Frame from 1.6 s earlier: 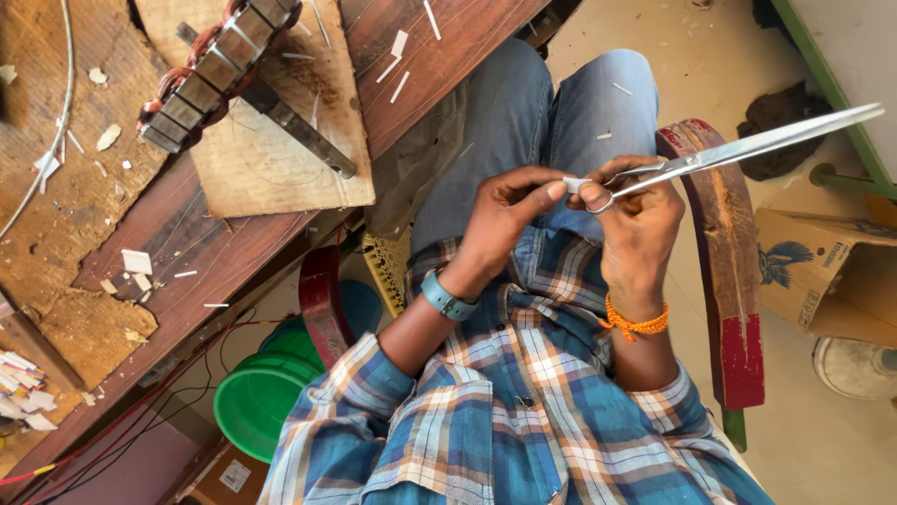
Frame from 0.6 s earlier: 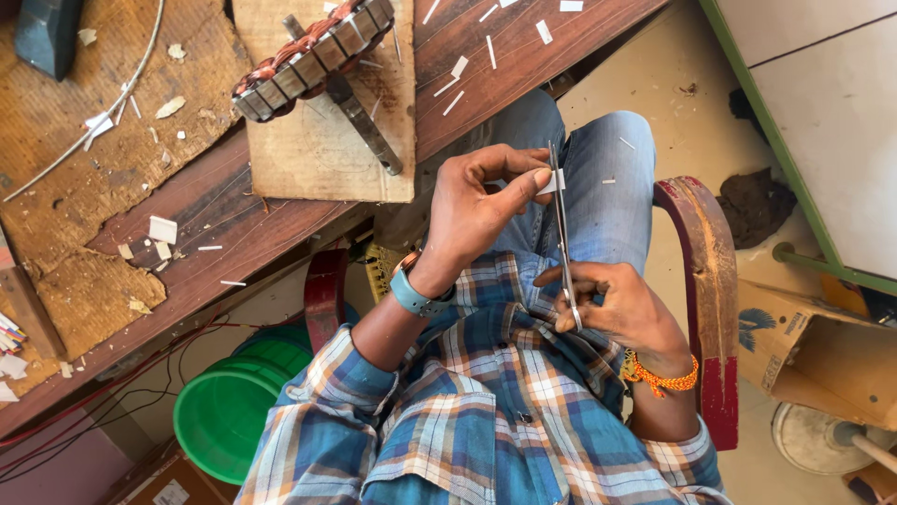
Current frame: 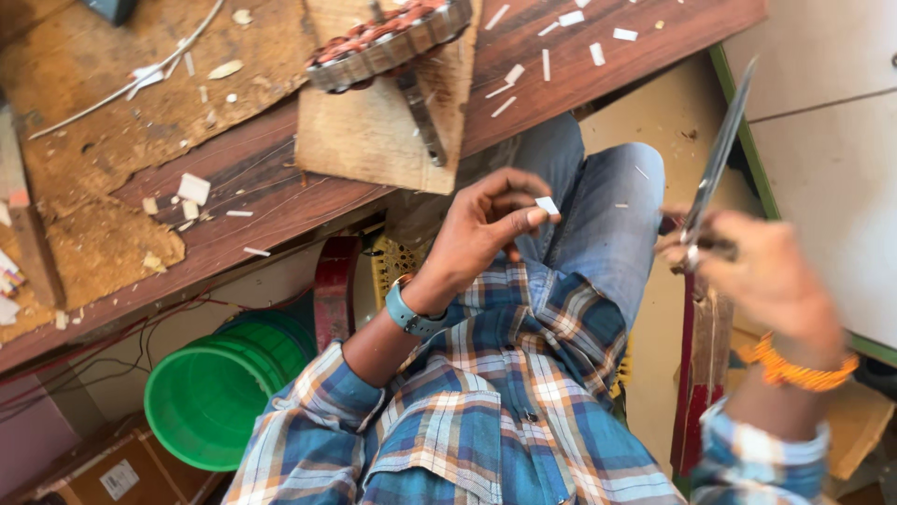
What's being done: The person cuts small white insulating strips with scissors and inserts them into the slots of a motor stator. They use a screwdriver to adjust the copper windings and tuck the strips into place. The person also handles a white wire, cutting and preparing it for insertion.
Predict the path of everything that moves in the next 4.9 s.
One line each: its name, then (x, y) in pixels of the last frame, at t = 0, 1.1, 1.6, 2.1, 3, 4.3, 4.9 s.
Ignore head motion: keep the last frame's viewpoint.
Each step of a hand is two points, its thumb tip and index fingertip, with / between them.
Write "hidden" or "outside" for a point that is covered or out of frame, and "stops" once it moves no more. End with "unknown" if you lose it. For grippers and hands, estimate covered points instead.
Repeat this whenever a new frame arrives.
steel scissors: (716, 168) (607, 21) stops
small white insulating strip: (547, 206) (527, 232) (532, 226) (522, 201) (505, 209) (520, 240) (521, 223)
left hand: (542, 212)/(546, 196) (519, 240)/(518, 230) (521, 226)/(527, 218) (511, 203)/(512, 200) (488, 223)/(480, 213) (494, 261)/(501, 252) (505, 243)/(506, 235)
right hand: (675, 255)/(667, 210) (534, 237)/(536, 227) (539, 229)/(550, 220) (529, 189)/(533, 184) (509, 211)/(511, 195) (524, 245)/(535, 234) (531, 205)/(530, 191)

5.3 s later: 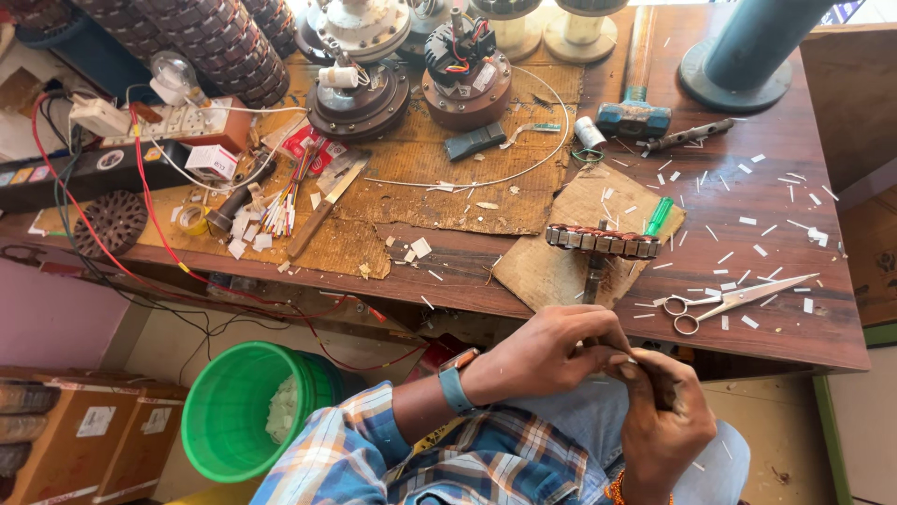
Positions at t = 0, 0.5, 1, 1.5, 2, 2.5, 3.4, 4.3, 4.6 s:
motor stator with copper windings and shaft: (601, 243) (601, 243) (601, 243) (605, 231) (607, 232) (620, 241) (630, 243) (627, 221) (631, 225)
small white insulating strip: (628, 363) (633, 334) (637, 305) (622, 248) (612, 245) (629, 249) (639, 254) (634, 226) (627, 234)
left hand: (616, 362)/(618, 352) (597, 379)/(603, 360) (588, 299)/(605, 262) (604, 244)/(622, 192) (601, 244)/(624, 208) (610, 248)/(631, 219) (618, 246)/(635, 224) (606, 232)/(617, 207) (613, 235)/(620, 219)
right hand: (629, 358)/(640, 352) (615, 382)/(612, 383) (643, 302)/(652, 302) (631, 249)/(631, 250) (616, 249)/(621, 247) (632, 259)/(627, 246) (642, 260)/(635, 255) (633, 238)/(632, 222) (650, 246)/(638, 225)

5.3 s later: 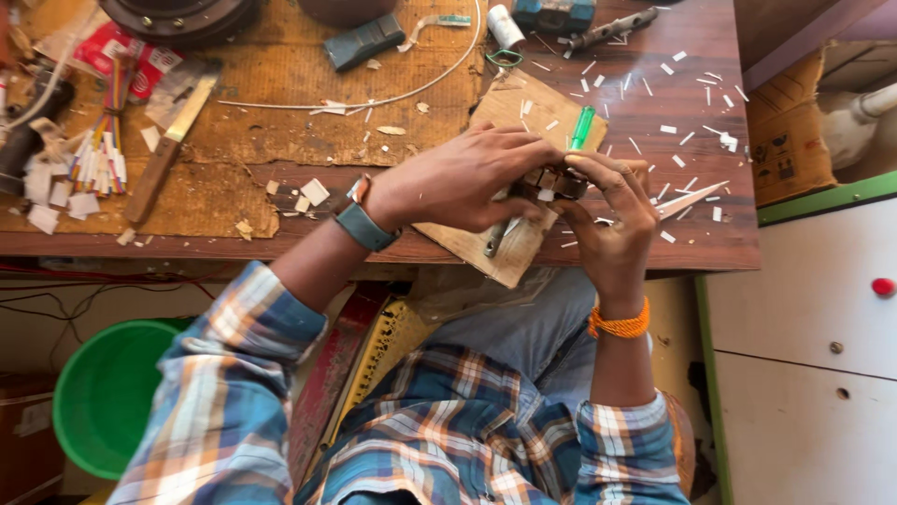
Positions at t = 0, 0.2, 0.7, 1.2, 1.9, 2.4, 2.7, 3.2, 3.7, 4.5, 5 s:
motor stator with copper windings and shaft: (540, 180) (527, 167) (524, 159) (524, 161) (519, 164) (529, 159) (533, 158) (537, 143) (551, 135) (546, 120) (549, 121)
small white insulating strip: (545, 195) (539, 187) (527, 179) (530, 179) (523, 180) hidden hidden hidden hidden hidden hidden
left hand: (536, 218)/(557, 154) (539, 200)/(538, 126) (518, 187)/(530, 132) (526, 184)/(531, 135) (516, 182)/(521, 137) (529, 179)/(520, 137) (532, 187)/(524, 135) (551, 168)/(534, 125) (573, 160)/(549, 125) (565, 157)/(574, 111) (558, 156)/(565, 89)
right hand: (547, 200)/(574, 158) (538, 200)/(562, 147) (523, 183)/(547, 139) (530, 176)/(550, 142) (523, 178)/(542, 142) (529, 173)/(548, 138) (552, 174)/(565, 134) (571, 170)/(581, 129) (587, 173)/(592, 131) (590, 165)/(592, 132) (594, 164)/(593, 136)

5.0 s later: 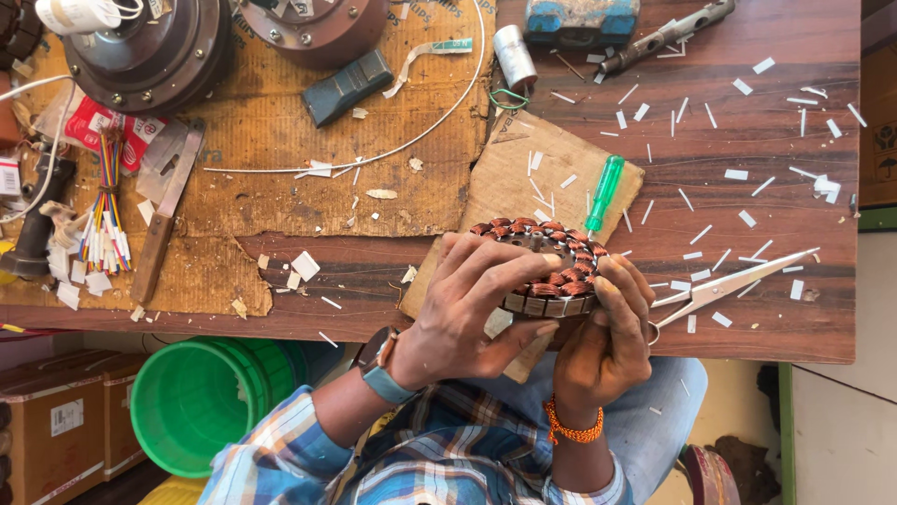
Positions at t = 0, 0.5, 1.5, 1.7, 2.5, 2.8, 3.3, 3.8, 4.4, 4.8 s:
motor stator with copper windings and shaft: (541, 267) (546, 266) (511, 280) (515, 277) (518, 278) (516, 278) (519, 278) (515, 285) (523, 294) (528, 296)
green-handled screwdriver: (604, 196) (604, 196) (605, 188) (771, 241) (674, 303) (660, 323) (653, 293) (664, 356) (668, 358) (657, 382)
stained cardboard sheet: (526, 236) (526, 236) (526, 236) (526, 236) (526, 236) (526, 236) (526, 236) (526, 236) (496, 268) (475, 280)
left hand: (546, 324)/(550, 258) (563, 320)/(554, 271) (505, 359)/(495, 295) (509, 344)/(519, 292) (512, 345)/(519, 299) (508, 349)/(517, 315) (513, 352)/(518, 317) (501, 380)/(519, 330) (491, 349)/(524, 345) (509, 359)/(538, 323)
right hand: (603, 304)/(599, 281) (606, 298)/(601, 271) (570, 219)/(616, 157) (731, 280)/(729, 245) (616, 353)/(644, 302) (561, 336)/(596, 305) (554, 323)/(586, 294) (573, 378)/(610, 360) (578, 386)/(622, 366) (563, 392)/(597, 386)

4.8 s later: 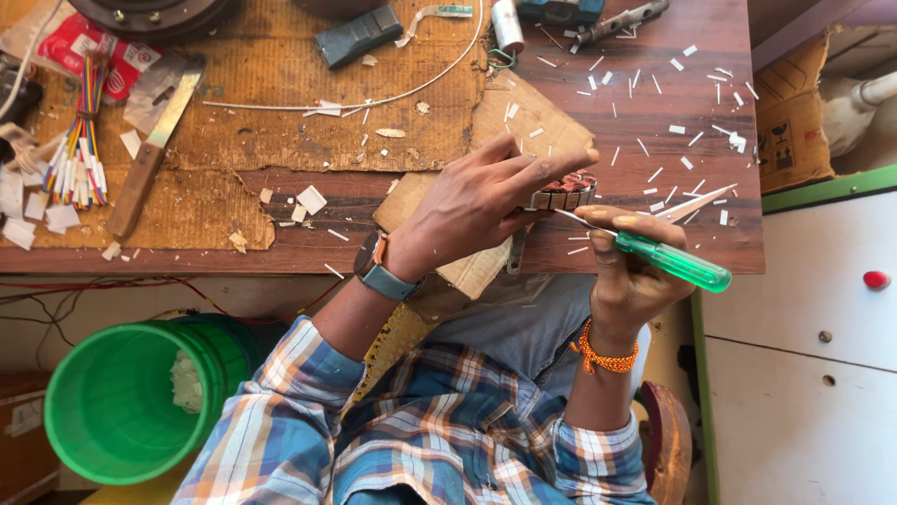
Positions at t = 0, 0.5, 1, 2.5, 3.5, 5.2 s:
motor stator with copper windings and shaft: (544, 191) (537, 194) (538, 192) (548, 184) (520, 190) (520, 190)
green-handled screwdriver: (652, 252) (628, 247) (647, 255) (609, 265) (585, 127) (585, 127)
left hand: (545, 220)/(595, 142) (535, 227)/(578, 175) (547, 239)/(570, 178) (546, 221)/(578, 168) (334, 219)/(303, 190) (6, 241)/outside
right hand: (598, 229)/(625, 221) (573, 223)/(595, 214) (595, 237)/(616, 228) (581, 226)/(597, 216) (669, 236)/(659, 226) unknown

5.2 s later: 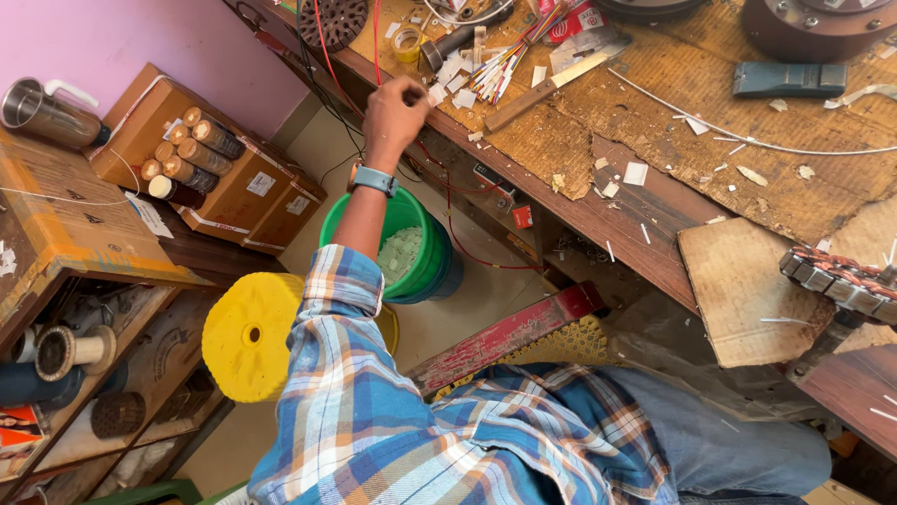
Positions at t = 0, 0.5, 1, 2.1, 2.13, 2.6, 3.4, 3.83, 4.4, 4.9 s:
square white insulating paper piece: (635, 174) (635, 174) (635, 174) (635, 174) (635, 174) (674, 299) (741, 343) (745, 348) (717, 387) (721, 381)
white insulating paper piece: (436, 94) (465, 97) hidden hidden hidden hidden (779, 397) outside stops
left hand: (435, 90)/(422, 89) (481, 92)/(455, 89) (521, 141)/(522, 133) (642, 220)/(645, 162) (640, 232)/(644, 173) (658, 299)/(675, 297) (747, 357)/(749, 353) (742, 350)/(767, 339) (722, 384)/(718, 373) (722, 403)/(746, 384)

